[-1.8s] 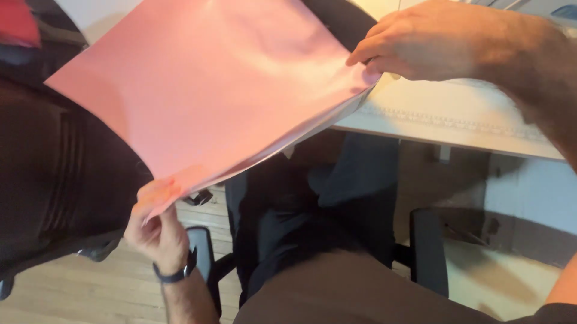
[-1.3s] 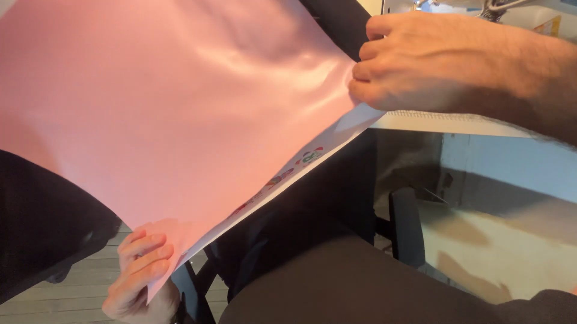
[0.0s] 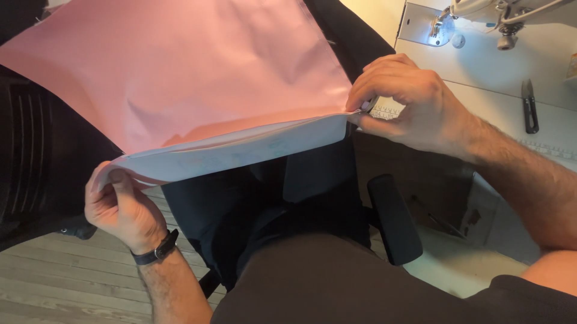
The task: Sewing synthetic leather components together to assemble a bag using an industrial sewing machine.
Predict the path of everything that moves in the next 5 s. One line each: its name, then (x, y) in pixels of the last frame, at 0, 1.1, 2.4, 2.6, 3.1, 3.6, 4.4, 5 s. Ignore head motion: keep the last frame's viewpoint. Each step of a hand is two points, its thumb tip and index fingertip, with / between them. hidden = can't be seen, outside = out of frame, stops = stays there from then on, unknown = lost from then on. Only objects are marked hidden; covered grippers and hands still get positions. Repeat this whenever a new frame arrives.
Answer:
pink, white and black synthetic leather bag panels: (203, 81) (233, 67) (213, 107) (202, 112) (202, 105) (208, 107) (202, 98) (190, 104)
left hand: (117, 171)/(121, 173) (114, 177)/(117, 165) (103, 176)/(115, 167) (103, 176)/(116, 166) (97, 175)/(118, 171) (94, 174)/(120, 173) (102, 169)/(128, 172) (99, 181)/(121, 179)
right hand: (357, 119)/(354, 111) (411, 98)/(409, 93) (351, 156)/(348, 145) (315, 176)/(308, 151) (316, 157)/(316, 144) (357, 156)/(358, 149) (348, 160)/(358, 153) (364, 150)/(354, 143)

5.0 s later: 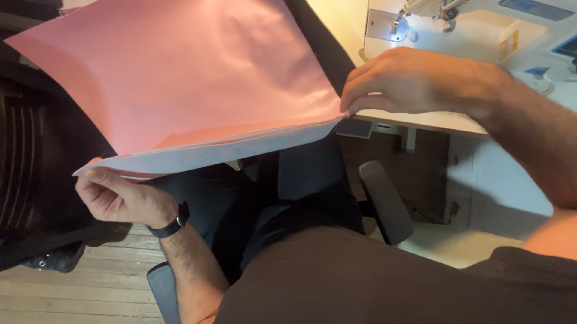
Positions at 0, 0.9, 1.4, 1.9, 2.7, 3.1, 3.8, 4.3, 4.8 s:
pink, white and black synthetic leather bag panels: (189, 79) (198, 79) (203, 78) (199, 81) (201, 83) (206, 82) (212, 48) (198, 55) (192, 82)
left hand: (90, 172)/(110, 172) (83, 185)/(104, 181) (79, 185)/(99, 181) (77, 185)/(97, 180) (76, 185)/(98, 182) (78, 187)/(95, 187) (88, 164)/(92, 154) (90, 156)/(91, 141) (73, 173)/(83, 170)
right hand: (354, 105)/(342, 102) (357, 108)/(351, 107) (352, 97)/(350, 94) (356, 103)/(345, 100) (345, 112)/(337, 105) (347, 109)/(343, 102) (374, 69)/(371, 57) (357, 102)/(356, 96) (351, 109)/(338, 98)

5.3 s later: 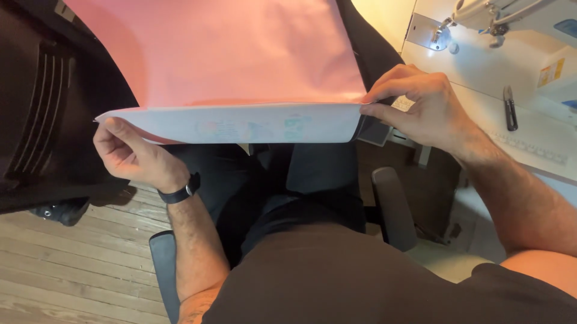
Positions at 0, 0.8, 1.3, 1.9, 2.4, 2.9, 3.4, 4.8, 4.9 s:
pink, white and black synthetic leather bag panels: (239, 56) (244, 57) (233, 53) (234, 33) (246, 59) (354, 65) (362, 38) (379, 61) (380, 60)
left hand: (111, 125)/(126, 124) (115, 126)/(132, 128) (104, 123)/(119, 123) (98, 96)/(104, 86) unknown
right hand: (366, 113)/(365, 104) (371, 110)/(367, 80) (370, 104)/(369, 93) (401, 87)/(403, 80) (403, 164)/(403, 154) (414, 148)/(411, 144) (365, 165)/(367, 169) (397, 177)/(394, 177) (398, 176)/(394, 176)

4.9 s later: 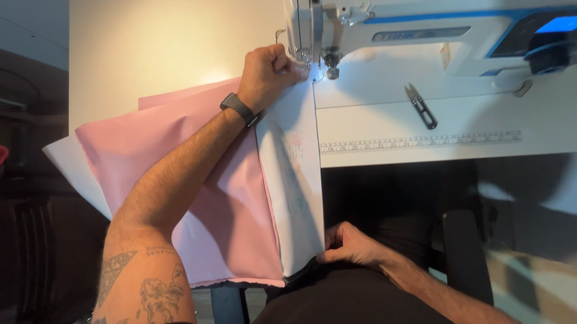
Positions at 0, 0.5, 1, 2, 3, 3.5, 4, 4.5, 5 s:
pink, white and black synthetic leather bag panels: (221, 184) (221, 186) (223, 184) (218, 177) (205, 185) (208, 181) (207, 180) (208, 180) (212, 176)
left hand: (302, 74)/(274, 73) (302, 73)/(271, 68) (305, 78)/(292, 79) (317, 109)/(307, 63) (312, 107)/(300, 64) (315, 111)/(299, 66) (315, 111)/(302, 66) (318, 115)/(306, 65) (321, 115)/(308, 66)
right hand: (321, 259)/(322, 256) (322, 264)/(325, 262) (322, 257)/(325, 256) (316, 252)/(312, 244) (320, 251)/(315, 252) (320, 250)/(314, 251) (320, 252)/(315, 253) (317, 254)/(312, 255) (319, 253)/(317, 256)

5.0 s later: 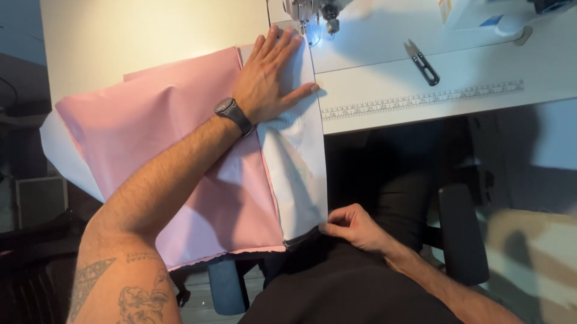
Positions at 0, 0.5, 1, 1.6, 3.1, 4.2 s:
pink, white and black synthetic leather bag panels: (207, 162) (205, 162) (204, 163) (206, 167) (207, 158) (200, 144)
left hand: (313, 89)/(295, 39) (312, 87)/(293, 35) (312, 88)/(292, 35) (312, 87)/(292, 36) (310, 90)/(291, 35) (481, 110)/(477, 34)
right hand: (323, 229)/(321, 233) (320, 229)/(316, 232) (321, 230)/(315, 231) (322, 231)/(316, 232) (322, 228)/(316, 229) (321, 212)/(319, 215)

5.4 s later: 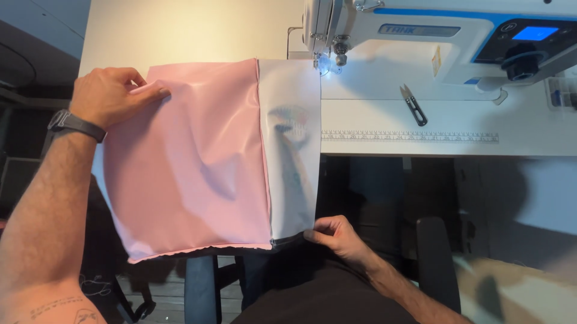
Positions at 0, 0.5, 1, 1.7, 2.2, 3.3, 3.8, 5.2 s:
pink, white and black synthetic leather bag panels: (212, 157) (204, 139) (206, 144) (209, 145) (208, 152) (208, 155) (210, 149) (209, 149)
left hand: (166, 94)/(140, 88) (170, 72)/(139, 53) (167, 82)/(138, 66) (273, 165)/(289, 116) (293, 153)/(316, 110) (299, 134)/(313, 100) (311, 59)/(305, 48) (301, 57)/(299, 50)
right hand: (308, 234)/(304, 237) (310, 225)/(305, 226) (310, 223)/(309, 228) (312, 222)/(314, 230) (311, 229)/(312, 238) (319, 236)/(314, 230) (315, 241)/(311, 235) (321, 238)/(317, 231)

